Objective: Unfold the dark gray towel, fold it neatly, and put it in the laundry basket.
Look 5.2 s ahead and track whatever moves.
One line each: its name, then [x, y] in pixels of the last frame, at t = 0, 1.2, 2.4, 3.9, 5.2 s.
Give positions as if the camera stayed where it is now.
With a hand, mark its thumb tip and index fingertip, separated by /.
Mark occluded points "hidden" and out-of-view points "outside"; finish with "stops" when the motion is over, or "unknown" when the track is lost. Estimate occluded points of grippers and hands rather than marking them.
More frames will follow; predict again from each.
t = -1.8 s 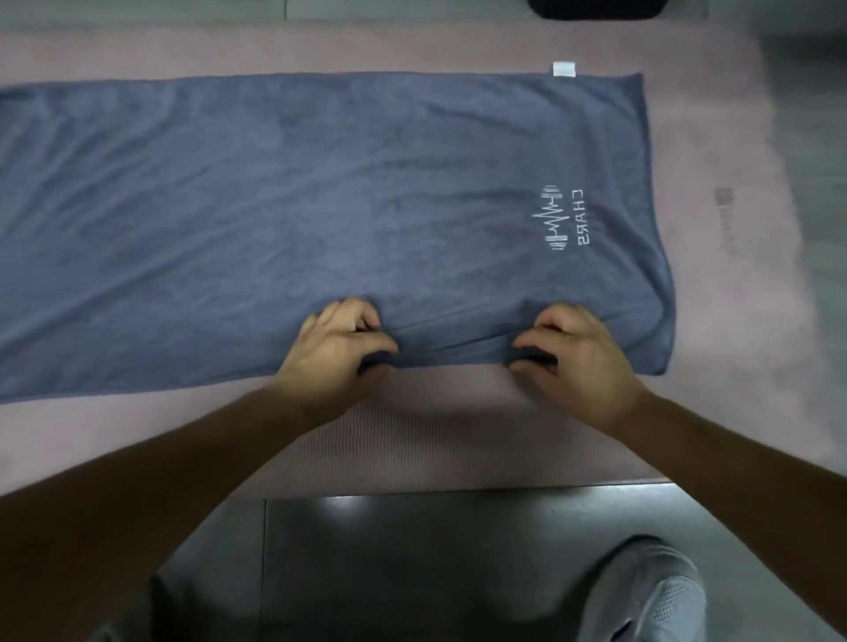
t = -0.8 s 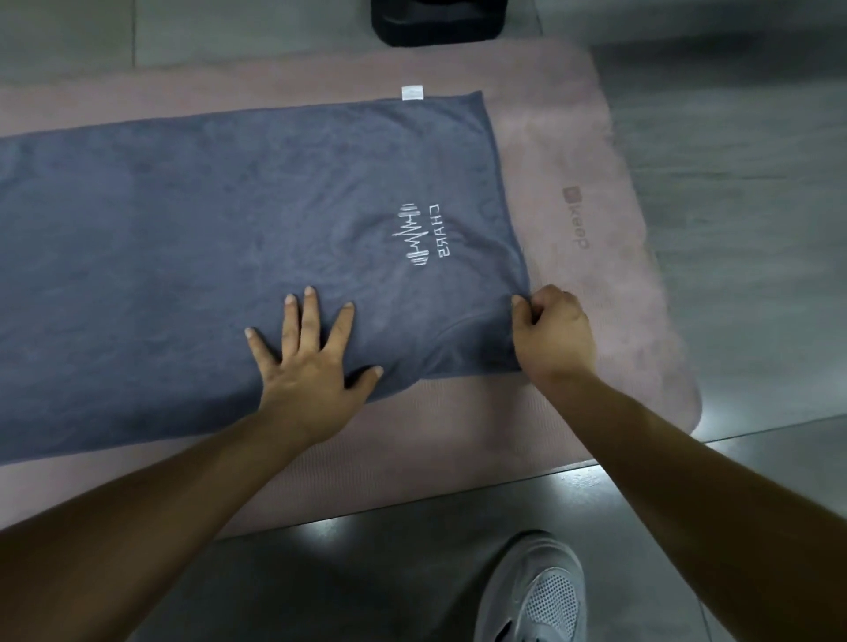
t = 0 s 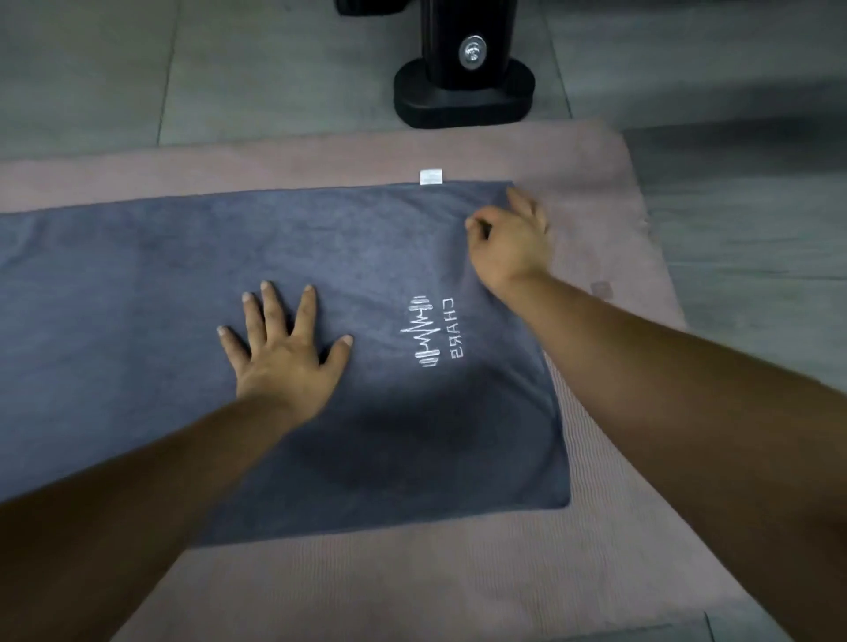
dark gray towel: [212, 364] [203, 376] outside [335, 343] [338, 347]
left hand: [345, 335]/[305, 285] [203, 320]/[201, 279] outside [567, 486]/[554, 489] [236, 542]/[236, 537]
right hand: [472, 223]/[471, 220] [399, 262]/[417, 236] outside [485, 197]/[481, 189] [348, 530]/[362, 527]

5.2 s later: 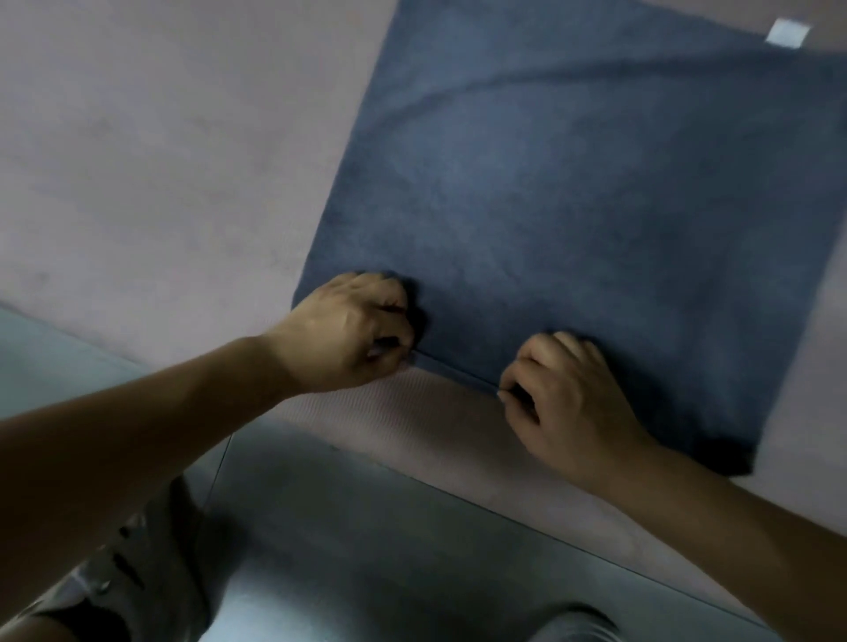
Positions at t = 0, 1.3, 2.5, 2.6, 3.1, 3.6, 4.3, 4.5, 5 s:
dark gray towel: [582, 212] [537, 211] [461, 156] [482, 162] [511, 162] [524, 168] [520, 168] [534, 183] [575, 175]
left hand: [405, 354]/[401, 349] [321, 283]/[316, 288] [427, 301]/[425, 306] [478, 328]/[473, 333] [552, 359]/[547, 355] [431, 147]/[397, 120] [470, 56]/[454, 55] [439, 146]/[431, 151] [424, 91]/[420, 95]
right hand: [507, 394]/[515, 398] outside outside outside [728, 0]/outside [641, 143]/[680, 135] [598, 292]/[596, 288] [721, 224]/[711, 225] [812, 201]/[783, 202]

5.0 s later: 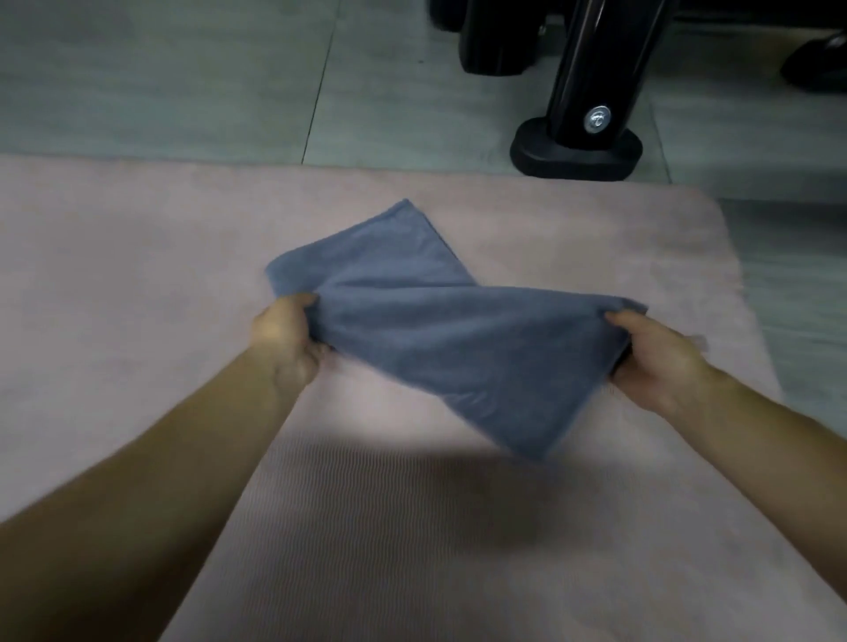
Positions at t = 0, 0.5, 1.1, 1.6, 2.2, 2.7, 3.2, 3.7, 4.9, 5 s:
dark gray towel: [450, 331] [457, 344] [441, 346] [439, 331] [450, 377] [445, 356] [440, 356] [442, 360] [445, 298] [445, 298]
left hand: [322, 302]/[320, 302] [372, 294]/[335, 278] [333, 277]/[330, 297] [318, 323]/[306, 338] [321, 308]/[280, 295] [321, 269]/[304, 264] [392, 438]/[392, 430] [393, 457]/[395, 435] [371, 256]/[365, 245] [388, 262]/[382, 237]
right hand: [602, 313]/[588, 315] [578, 343]/[571, 347] [582, 330]/[579, 335] [580, 349]/[573, 358] [593, 296]/[620, 298] [581, 277]/[574, 269] [529, 475]/[530, 450] [528, 458]/[528, 443] [511, 237]/[512, 237] [478, 276]/[478, 258]

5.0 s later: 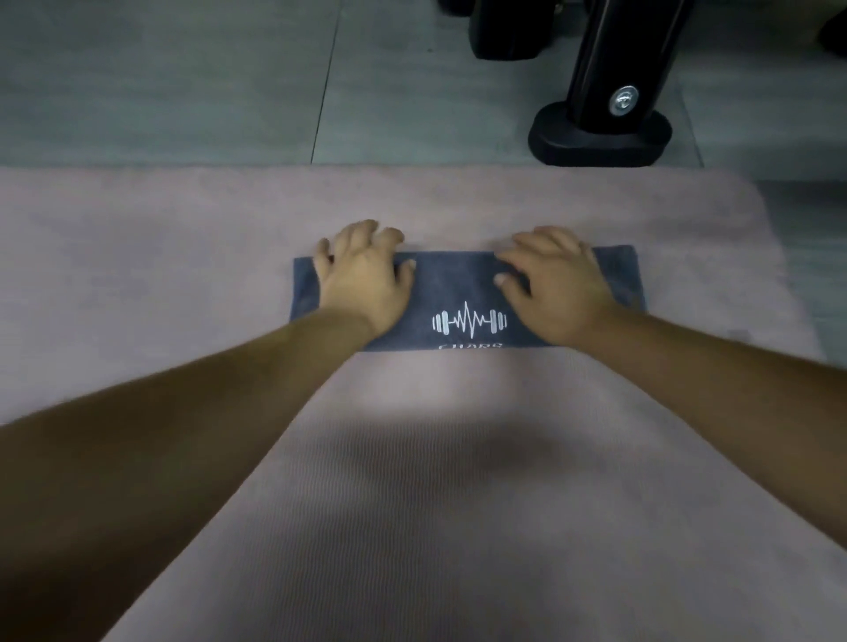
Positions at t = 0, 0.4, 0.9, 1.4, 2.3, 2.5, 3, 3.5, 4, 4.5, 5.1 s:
dark gray towel: [467, 299] [468, 301] [474, 300] [486, 293] [535, 293] [532, 294] [525, 311] [546, 339] [575, 363] [541, 357] hidden
left hand: [406, 263]/[398, 237] [409, 336]/[401, 283] [332, 308]/[284, 307] [355, 286]/[344, 294] [471, 282]/[467, 281] [452, 280]/[427, 268] [465, 285]/[480, 310] [513, 353]/[474, 278] [576, 324]/[528, 308] [537, 323]/[507, 333] unknown
right hand: [503, 276]/[501, 255] [488, 329]/[492, 275] [409, 328]/[408, 280] [383, 343]/[385, 248] [507, 331]/[500, 285] [504, 330]/[502, 285] [484, 345]/[493, 305] [535, 353]/[531, 320] [605, 332]/[590, 377] [556, 335]/[543, 343] unknown

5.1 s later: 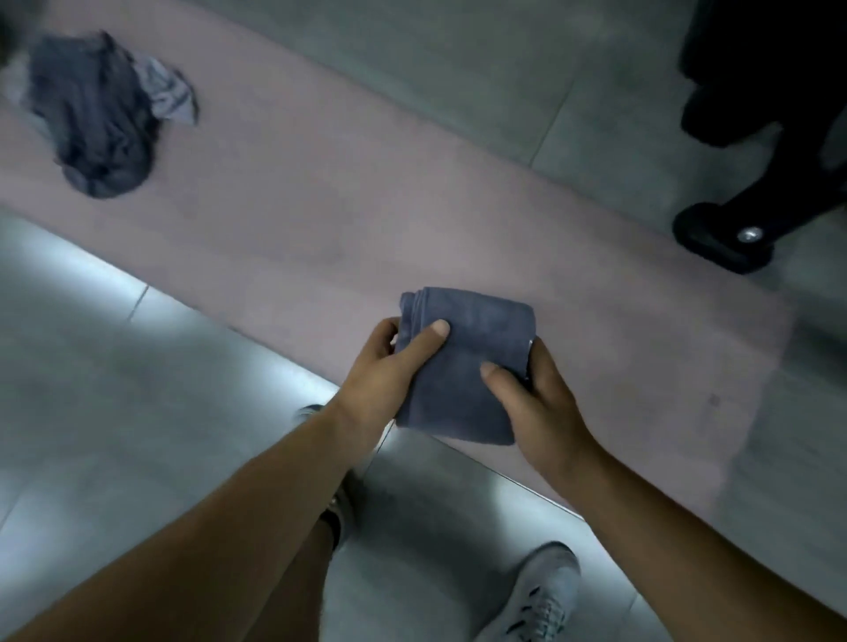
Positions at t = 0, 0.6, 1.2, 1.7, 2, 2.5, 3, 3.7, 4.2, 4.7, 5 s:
dark gray towel: [466, 365] outside outside outside outside outside outside outside outside outside outside
left hand: [451, 326]/[434, 329] outside outside outside outside outside outside outside outside outside outside
right hand: [488, 370]/[488, 335] outside outside outside outside outside outside outside outside outside outside

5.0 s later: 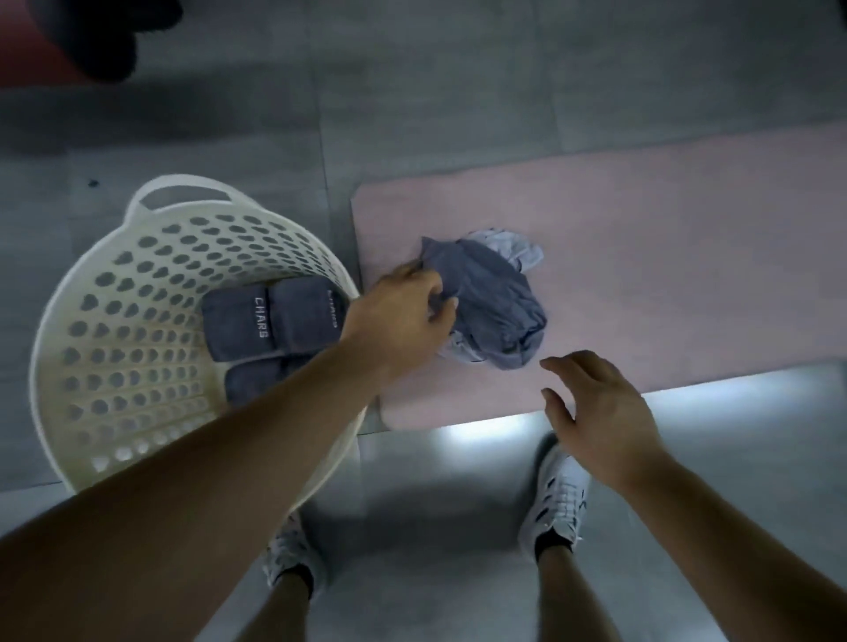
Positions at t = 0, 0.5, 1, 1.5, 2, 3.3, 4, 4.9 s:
dark gray towel: [487, 299] [487, 299] [483, 299] [559, 272] outside outside outside outside
left hand: [450, 299]/[434, 308] [475, 299]/[460, 297] [481, 280]/[462, 271] [548, 245]/[528, 258] [845, 161]/[822, 192] outside outside outside
right hand: [553, 393]/[548, 365] [530, 328]/[526, 308] [494, 316]/[497, 298] [587, 277]/[599, 268] outside outside outside outside

